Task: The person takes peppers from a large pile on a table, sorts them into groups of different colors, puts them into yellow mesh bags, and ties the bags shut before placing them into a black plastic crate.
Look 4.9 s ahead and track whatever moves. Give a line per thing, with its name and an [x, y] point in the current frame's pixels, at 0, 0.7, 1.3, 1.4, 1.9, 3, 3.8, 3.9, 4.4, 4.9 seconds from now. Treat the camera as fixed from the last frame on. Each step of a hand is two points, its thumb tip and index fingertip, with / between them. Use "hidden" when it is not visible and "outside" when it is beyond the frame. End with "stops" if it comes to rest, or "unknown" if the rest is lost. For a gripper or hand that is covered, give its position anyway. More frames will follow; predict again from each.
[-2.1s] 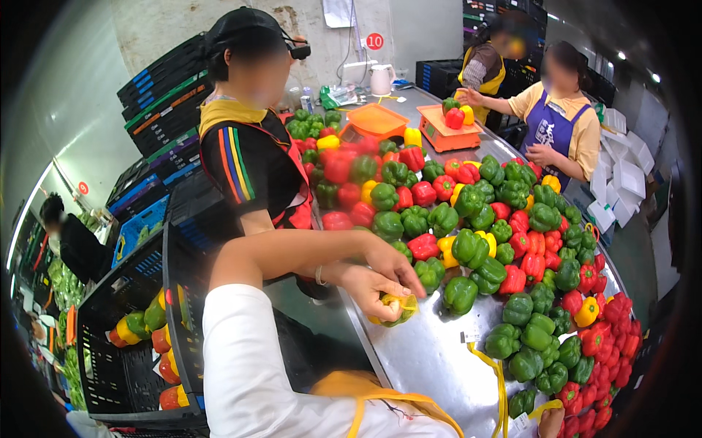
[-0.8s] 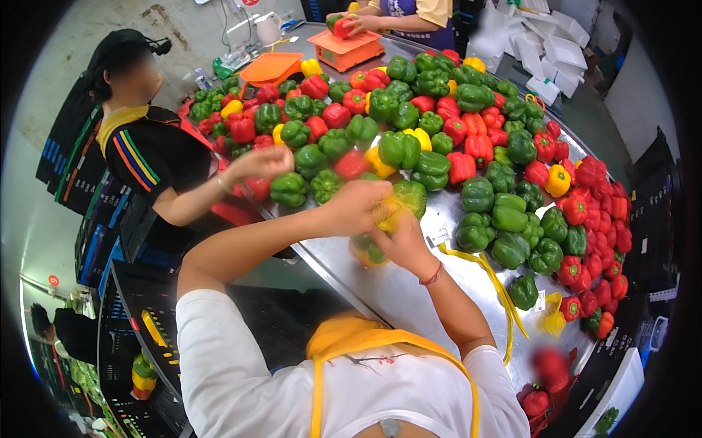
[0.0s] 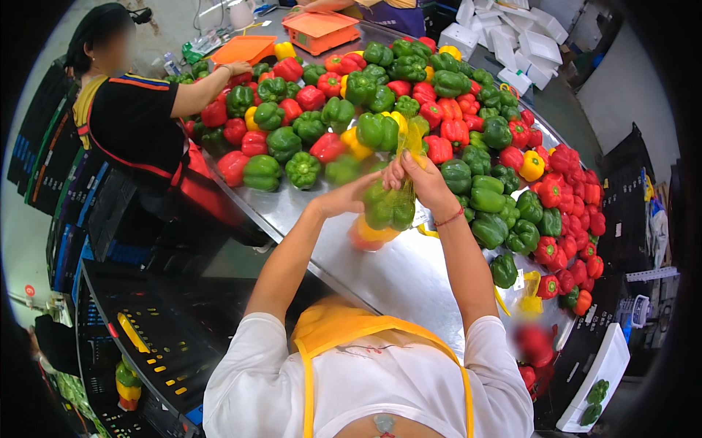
yellow mesh bag of three peppers: [383, 214] [382, 194] [379, 172] [389, 170] [382, 143] [486, 230] [499, 242] [494, 242] [498, 303] [517, 403]
red bell pepper: hidden hidden [197, 31] [197, 31] [197, 31] [388, 134] [382, 233] [378, 233] [385, 230] [573, 321]
left hand: [368, 212]/[384, 174] [377, 181]/[375, 150] [348, 95]/[379, 100] [376, 122]/[414, 134] [314, 99]/[334, 83] [389, 130]/[387, 104] [382, 214]/[381, 208] [376, 214]/[374, 208] [379, 211]/[382, 212] [577, 297]/[573, 293]
right hand: [407, 149]/[404, 174] [394, 114]/[396, 104] [395, 71]/[386, 53] [421, 69]/[419, 62] [407, 75]/[377, 62] [560, 170]/[541, 188] [586, 209]/[561, 223] [584, 207]/[559, 221] [533, 278]/[522, 279] [534, 392]/[529, 392]

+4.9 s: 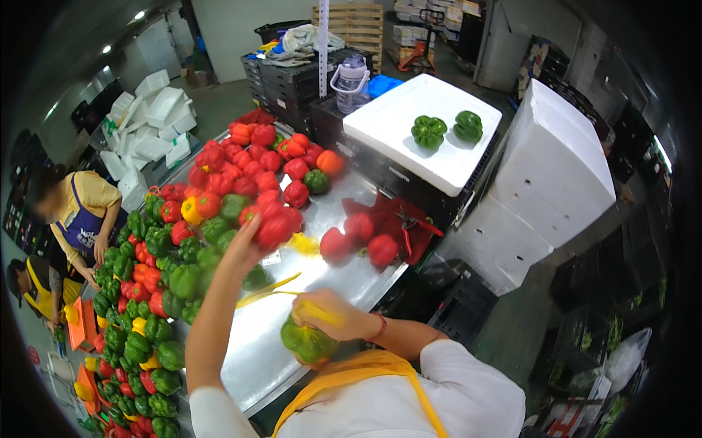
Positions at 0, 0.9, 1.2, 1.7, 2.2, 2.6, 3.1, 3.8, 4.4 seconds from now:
yellow mesh bag of three peppers: [309, 337] [287, 336] [205, 381] [150, 389] [180, 392] [182, 392] [181, 384] [188, 388] [176, 385]
red bell pepper: [275, 226] [381, 117] stops
left hand: [258, 216]/[267, 210] [252, 250]/[277, 238] [205, 333]/[223, 322] [130, 404]/[119, 395] [168, 371]/[169, 364] [172, 372]/[172, 368] [169, 362]/[168, 357] [176, 368]/[173, 363] [158, 363]/[154, 360]
right hand: [299, 316]/[301, 320] [279, 285]/[289, 296] [175, 343]/[179, 344] [137, 379]/[127, 383] [154, 369]/[150, 367] [155, 370]/[154, 371] [155, 352]/[141, 359] [165, 354]/[163, 350] [154, 357]/[161, 362]

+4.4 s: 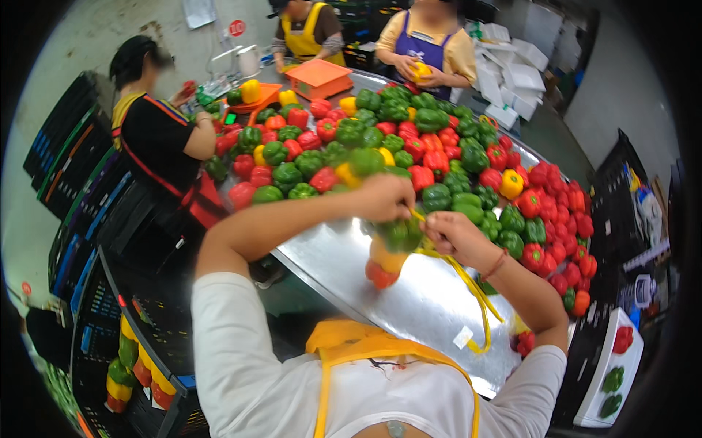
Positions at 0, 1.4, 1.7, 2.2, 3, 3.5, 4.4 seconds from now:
yellow mesh bag of three peppers: [393, 246] [429, 252] [396, 248] [384, 264] [397, 255] [392, 258] [396, 245]
left hand: [405, 216]/[406, 209] [444, 202]/[449, 198] [401, 220]/[405, 217] [382, 250]/[380, 246] [396, 246]/[399, 238] [396, 245]/[397, 239] [390, 235]/[392, 228]
right hand: [431, 221]/[428, 231] [453, 185]/[447, 181] [423, 214]/[421, 211] [400, 251]/[400, 247] [407, 242]/[414, 243] [405, 239]/[413, 243] [406, 223]/[410, 227]

